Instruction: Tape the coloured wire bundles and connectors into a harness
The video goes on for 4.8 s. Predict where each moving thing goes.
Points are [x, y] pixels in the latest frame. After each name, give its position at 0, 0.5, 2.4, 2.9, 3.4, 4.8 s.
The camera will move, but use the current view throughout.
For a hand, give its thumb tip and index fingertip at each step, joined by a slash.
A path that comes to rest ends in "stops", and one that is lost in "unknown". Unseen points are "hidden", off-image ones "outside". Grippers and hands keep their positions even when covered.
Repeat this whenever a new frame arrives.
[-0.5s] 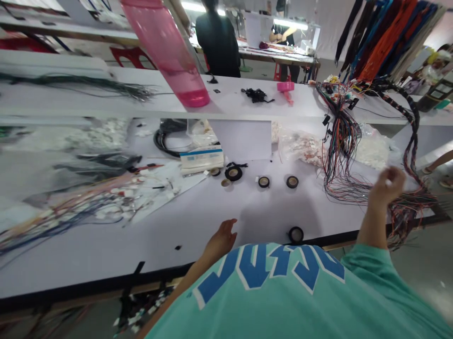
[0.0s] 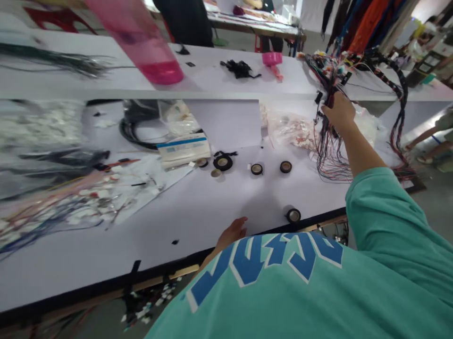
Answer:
coloured wire bundle with connectors: [329, 118] hidden hidden hidden hidden [295, 208]

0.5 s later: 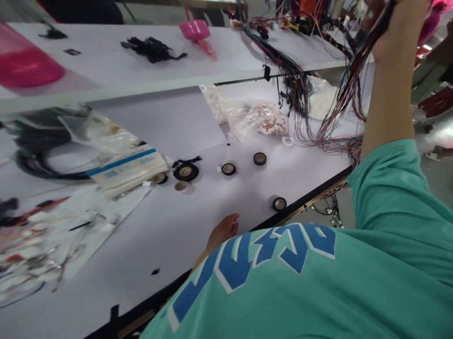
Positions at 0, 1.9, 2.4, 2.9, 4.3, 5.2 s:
coloured wire bundle with connectors: hidden hidden hidden hidden [274, 194] [241, 206]
pink plastic cup-shaped lid: [195, 31] hidden hidden hidden hidden [295, 175]

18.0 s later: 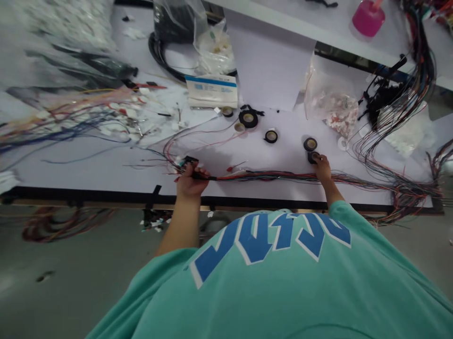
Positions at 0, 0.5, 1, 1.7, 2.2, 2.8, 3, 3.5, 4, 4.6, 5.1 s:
black tape roll: [313, 157] [322, 147] [329, 146] stops
black tape roll: [310, 144] [310, 144] [305, 137] [316, 122] [312, 117] stops
coloured wire bundle with connectors: [226, 177] [225, 182] [227, 183] [228, 171] [227, 158] [235, 164] [235, 163] [240, 165] stops
left hand: [187, 167]/[196, 164] [184, 173]/[193, 171] [185, 175]/[195, 171] [195, 157]/[188, 149] [215, 152]/[203, 129] [229, 157]/[226, 153] [234, 155]/[227, 154] [240, 157]/[230, 156] [239, 158]/[230, 157] [235, 150]/[226, 157] [239, 145]/[232, 158]
right hand: [314, 166]/[311, 159] [321, 155]/[320, 150] [305, 145]/[302, 141] [313, 134]/[315, 121] [234, 170]/[230, 172] [244, 176]/[238, 177] [251, 166]/[245, 170] [254, 166]/[251, 173] [254, 168]/[252, 174] [252, 166]/[248, 172] [252, 164]/[250, 171]

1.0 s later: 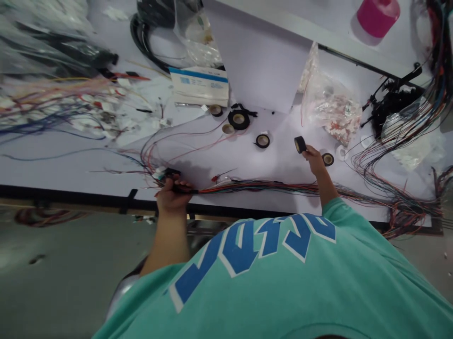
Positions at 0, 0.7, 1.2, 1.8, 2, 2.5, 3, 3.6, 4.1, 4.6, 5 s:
black tape roll: [300, 144] [316, 127] [303, 130] stops
coloured wire bundle with connectors: [212, 189] [211, 179] [201, 172] [206, 183] [206, 182] [214, 182] [214, 183] [213, 183] [218, 179] [221, 181] [223, 181]
left hand: [165, 180]/[175, 177] [172, 164]/[163, 155] [181, 169]/[167, 141] [191, 180]/[196, 169] [201, 176]/[197, 171] [212, 176]/[202, 172] [210, 178]/[202, 173] [205, 168]/[197, 174] [212, 161]/[206, 173] [215, 161]/[207, 174] [213, 162]/[208, 177]
right hand: [301, 152]/[298, 147] [311, 139]/[315, 126] [210, 184]/[208, 185] [219, 195]/[214, 194] [226, 185]/[221, 188] [232, 183]/[229, 190] [233, 185]/[229, 191] [228, 184]/[225, 189] [230, 180]/[229, 187] stops

